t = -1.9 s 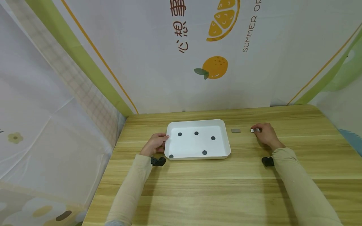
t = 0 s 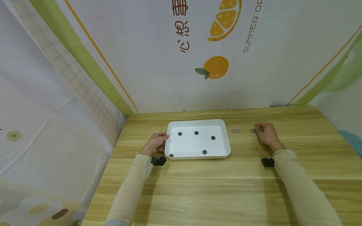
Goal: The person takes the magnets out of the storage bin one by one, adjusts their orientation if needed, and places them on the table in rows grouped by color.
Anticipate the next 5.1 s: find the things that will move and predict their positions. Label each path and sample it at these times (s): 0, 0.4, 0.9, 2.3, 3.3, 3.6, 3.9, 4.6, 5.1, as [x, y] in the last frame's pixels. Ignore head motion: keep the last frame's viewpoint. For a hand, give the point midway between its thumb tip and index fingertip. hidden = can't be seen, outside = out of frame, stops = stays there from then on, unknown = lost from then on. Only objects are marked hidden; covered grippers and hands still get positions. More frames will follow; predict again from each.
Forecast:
right hand: [253, 128] [245, 120] [223, 120] [211, 137] [211, 138] stops

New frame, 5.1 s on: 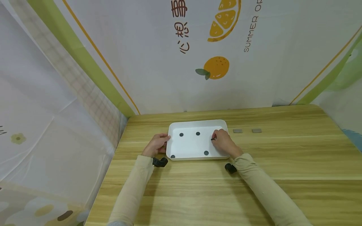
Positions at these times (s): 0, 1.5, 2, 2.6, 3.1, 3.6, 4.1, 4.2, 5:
black round magnet: [213, 139] [211, 132] [215, 129] [221, 127] [226, 127] [231, 128] [238, 129] [239, 130] [236, 135]
right hand: [211, 141] [208, 133] [211, 129] [216, 128] [222, 128] [227, 128] [234, 130] [234, 131] [233, 137]

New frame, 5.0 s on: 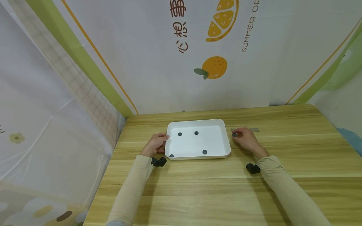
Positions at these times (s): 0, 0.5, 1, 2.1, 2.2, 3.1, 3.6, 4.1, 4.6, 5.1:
right hand: [231, 136] [231, 137] [231, 137] [232, 138] [232, 137] [224, 127] [211, 130] [202, 142] [200, 149] [202, 151]

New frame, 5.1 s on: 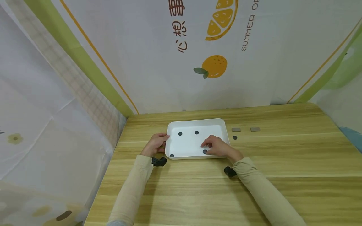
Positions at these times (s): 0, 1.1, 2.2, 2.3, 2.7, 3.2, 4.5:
black round magnet: [205, 151] [204, 150] [206, 148] [206, 147] [206, 145] [206, 141] [209, 137]
right hand: [202, 151] [203, 151] [204, 150] [204, 150] [204, 147] [202, 143] [203, 138]

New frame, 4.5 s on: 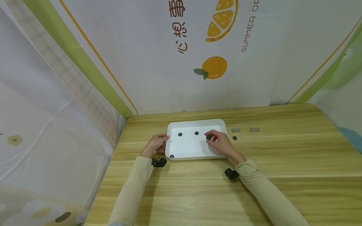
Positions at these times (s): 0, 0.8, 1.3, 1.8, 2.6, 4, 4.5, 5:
black round magnet: [209, 137] [214, 136] [217, 135] [222, 133] [232, 132] [243, 135] stops
right hand: [203, 139] [209, 138] [213, 136] [218, 134] [228, 132] [240, 136] stops

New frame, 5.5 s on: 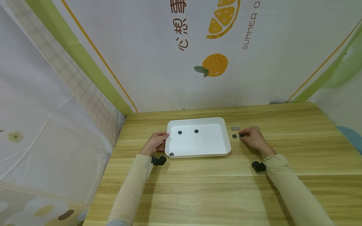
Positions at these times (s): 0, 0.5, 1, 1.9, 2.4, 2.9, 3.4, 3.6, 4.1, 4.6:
right hand: [237, 136] [237, 136] [237, 136] [214, 126] [186, 142] [171, 152] [170, 153] [169, 153] [171, 151] [172, 151]

